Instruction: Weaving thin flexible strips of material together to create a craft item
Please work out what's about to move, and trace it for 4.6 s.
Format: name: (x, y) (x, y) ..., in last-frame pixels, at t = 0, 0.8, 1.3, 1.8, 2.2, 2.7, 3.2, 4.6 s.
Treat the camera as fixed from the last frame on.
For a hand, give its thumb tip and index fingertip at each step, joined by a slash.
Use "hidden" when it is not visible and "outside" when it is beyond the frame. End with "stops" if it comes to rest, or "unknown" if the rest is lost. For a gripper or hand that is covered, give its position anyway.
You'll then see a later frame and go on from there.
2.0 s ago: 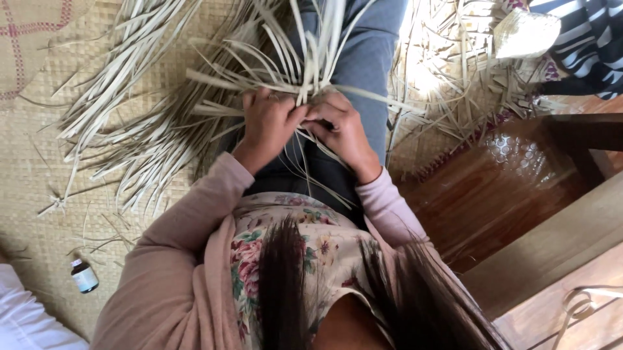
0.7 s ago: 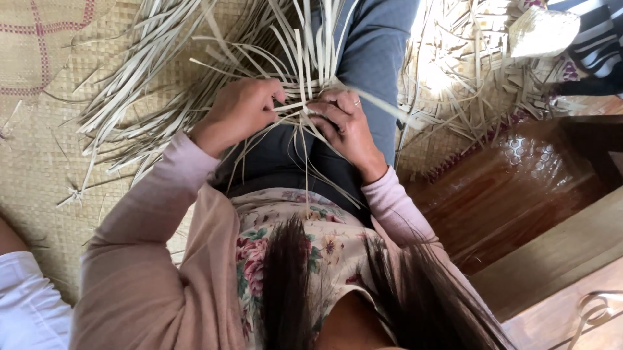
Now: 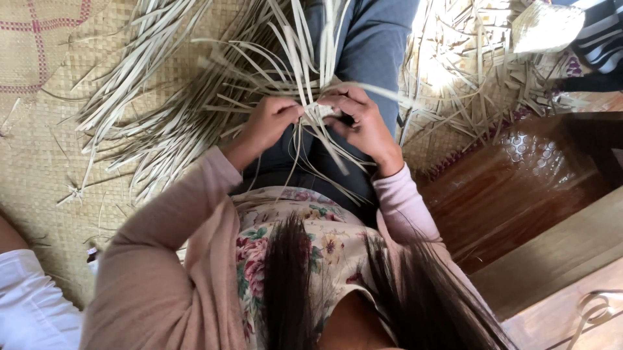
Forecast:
left hand: (298, 110)/(299, 120) (302, 116)/(299, 123) (308, 116)/(306, 120) (310, 107)/(308, 117) (307, 104)/(302, 118) (314, 102)/(301, 121) (315, 98)/(303, 119) (313, 103)/(316, 102)
right hand: (322, 119)/(318, 102) (304, 113)/(305, 91) (315, 120)/(311, 114) (306, 106)/(314, 92) (307, 112)/(310, 110) (318, 98)/(318, 97) (323, 96)/(339, 87) (323, 105)/(321, 102)

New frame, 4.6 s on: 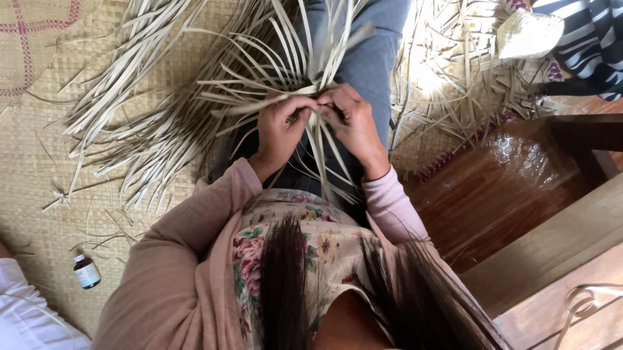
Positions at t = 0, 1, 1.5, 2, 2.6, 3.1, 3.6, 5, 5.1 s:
left hand: (311, 106)/(314, 104) (295, 103)/(296, 109) (297, 119)/(294, 115) (291, 115)/(294, 119) (293, 114)/(289, 98) (301, 111)/(301, 112) stops
right hand: (320, 107)/(319, 104) (291, 127)/(292, 123) (316, 126)/(318, 133) (304, 139)/(305, 134) (299, 130)/(297, 98) (311, 123)/(310, 104) (302, 122)/(301, 123) (310, 123)/(305, 121) (316, 122)/(309, 115)

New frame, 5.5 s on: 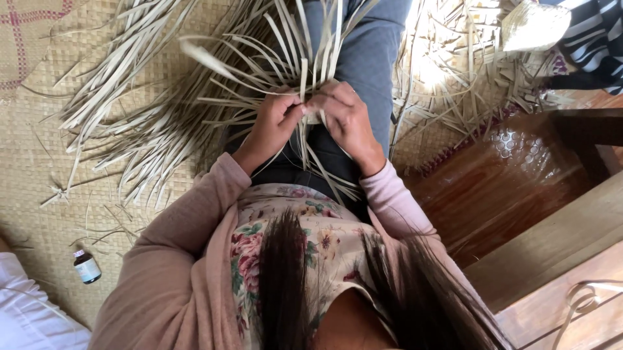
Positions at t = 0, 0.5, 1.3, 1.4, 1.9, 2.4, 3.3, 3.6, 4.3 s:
left hand: (309, 104)/(303, 108) (308, 108)/(305, 115) (314, 109)/(310, 108) (313, 106)/(309, 105) (312, 105)/(299, 117) (311, 106)/(309, 101) (279, 100)/(279, 99) (288, 108)/(288, 102) (299, 109)/(299, 111)
right hand: (315, 104)/(308, 104) (314, 117)/(321, 102) (316, 102)/(320, 100) (313, 102)/(322, 95) (317, 116)/(315, 114) (311, 110)/(319, 103) (306, 117)/(301, 111) (300, 120)/(300, 120) (302, 115)/(305, 97)

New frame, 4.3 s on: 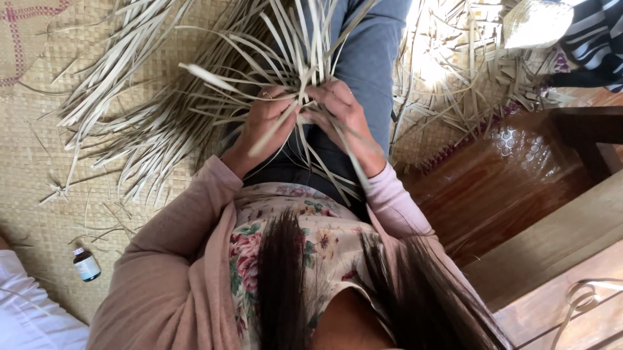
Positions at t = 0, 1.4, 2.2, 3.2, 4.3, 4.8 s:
left hand: (298, 107)/(298, 110) (302, 105)/(300, 116) (304, 104)/(302, 110) (314, 106)/(307, 116) (312, 91)/(309, 90) (289, 103)/(290, 100)
right hand: (301, 113)/(305, 95) (305, 112)/(306, 110) (313, 104)/(317, 103) (320, 99)/(323, 91) (309, 112)/(320, 103) (310, 111)/(310, 103)

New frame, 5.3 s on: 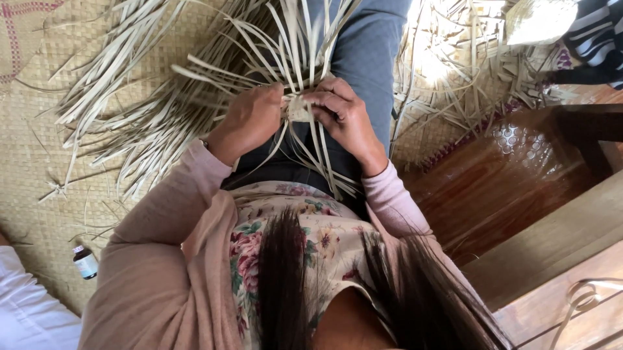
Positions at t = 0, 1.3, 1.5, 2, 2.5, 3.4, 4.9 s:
partly woven straw basket with loose strips: (302, 99) (301, 109) (300, 107) (306, 93) (306, 95) (309, 91) (313, 77)
left hand: (276, 100)/(279, 92) (291, 124)/(289, 113) (285, 120)/(284, 114) (288, 95)/(290, 92) (294, 108)/(294, 102) (295, 98)/(294, 102) (312, 86)/(310, 90)
right hand: (309, 107)/(305, 96) (302, 121)/(296, 118) (304, 121)/(295, 116) (306, 115)/(298, 107) (309, 106)/(302, 101) (304, 118)/(295, 115) (314, 74)/(316, 71)

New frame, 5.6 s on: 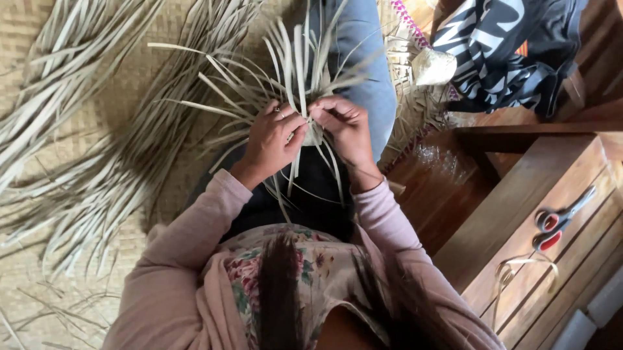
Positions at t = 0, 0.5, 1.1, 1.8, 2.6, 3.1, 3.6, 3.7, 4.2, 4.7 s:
partly woven straw basket with loose strips: (308, 119) (318, 107) (321, 105) (321, 106) (321, 111) (322, 111) (326, 106) (324, 108) stops
left hand: (307, 123)/(302, 128) (305, 113)/(305, 113) (309, 112)/(306, 113) (323, 113)/(307, 124) (315, 114)/(311, 105) (321, 117)/(317, 116) (320, 107)/(312, 119) (321, 112)/(310, 124) (327, 112)/(315, 121) (321, 110)/(322, 108)
right hand: (313, 111)/(315, 113) (300, 144)/(297, 142) (317, 131)/(316, 130) (321, 111)/(324, 107) (326, 117)/(325, 114) (324, 115)/(331, 113) (328, 128)/(322, 123) (335, 124)/(327, 120) (328, 116)/(332, 109) (326, 110)/(333, 108)

